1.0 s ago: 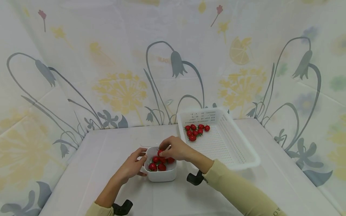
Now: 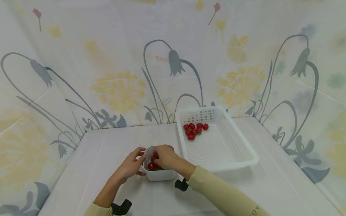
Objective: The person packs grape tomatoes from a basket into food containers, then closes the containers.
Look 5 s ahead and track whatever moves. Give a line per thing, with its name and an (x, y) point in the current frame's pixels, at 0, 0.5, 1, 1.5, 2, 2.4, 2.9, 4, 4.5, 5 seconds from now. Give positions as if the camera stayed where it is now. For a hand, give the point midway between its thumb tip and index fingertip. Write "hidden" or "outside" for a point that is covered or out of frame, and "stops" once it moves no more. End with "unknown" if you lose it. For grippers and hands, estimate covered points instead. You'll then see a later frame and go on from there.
right hand: (155, 159) (156, 157) (164, 148) (181, 134) (191, 130) (193, 135) (193, 139) (190, 142) (190, 139) (190, 137)

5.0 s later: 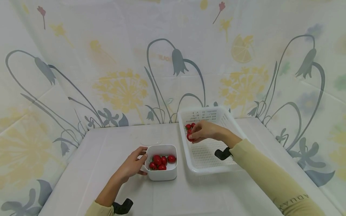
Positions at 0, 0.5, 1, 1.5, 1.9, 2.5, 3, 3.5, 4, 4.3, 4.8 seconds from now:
red grape tomato: (190, 137) (184, 139) (173, 146) (164, 152) (156, 160) stops
right hand: (192, 137) (185, 139) (174, 145) (166, 153) (158, 160) (157, 165) (158, 165) (168, 155) (181, 143) (189, 137) (196, 130)

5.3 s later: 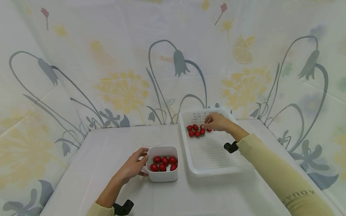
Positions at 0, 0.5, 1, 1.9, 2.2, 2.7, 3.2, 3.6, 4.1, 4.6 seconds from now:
red grape tomato: (209, 130) (209, 130) (209, 129) (207, 133) (208, 134) (211, 135) (207, 134) (205, 134) (203, 134) (199, 134)
right hand: (205, 126) (211, 125) (212, 126) (207, 131) (208, 133) (210, 133) (207, 132) (205, 132) (203, 132) (198, 133)

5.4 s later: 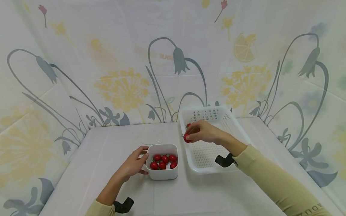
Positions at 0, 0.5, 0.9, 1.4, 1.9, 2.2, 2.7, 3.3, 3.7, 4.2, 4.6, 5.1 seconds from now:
red grape tomato: (187, 138) (178, 143) (171, 147) (161, 155) (155, 162) (154, 162) (156, 160) stops
right hand: (188, 136) (178, 141) (171, 146) (162, 154) (155, 162) (154, 162) (155, 159) (167, 147) (184, 134) (198, 126) (205, 124) (204, 127)

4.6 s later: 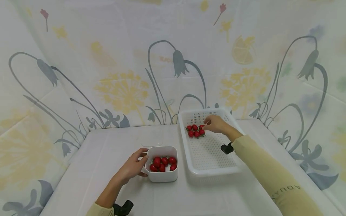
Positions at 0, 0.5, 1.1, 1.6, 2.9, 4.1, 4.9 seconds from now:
red grape tomato: (202, 132) (202, 132) (202, 134) (201, 133) (193, 132) (180, 140) (168, 147)
right hand: (204, 126) (204, 129) (203, 132) (203, 130) (194, 131) (181, 138) (169, 146)

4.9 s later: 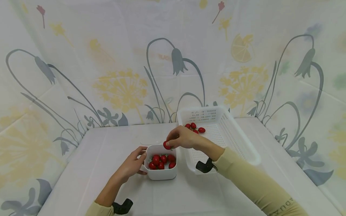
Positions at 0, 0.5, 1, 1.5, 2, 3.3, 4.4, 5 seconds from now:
red grape tomato: (167, 145) (162, 152) (163, 158) (166, 162) stops
red grape tomato: (202, 130) (202, 130) (202, 130) (202, 130) hidden (202, 130) (205, 138) (197, 138)
right hand: (168, 144) (164, 151) (162, 159) (165, 155) (182, 138) (201, 126) (205, 138) (198, 137)

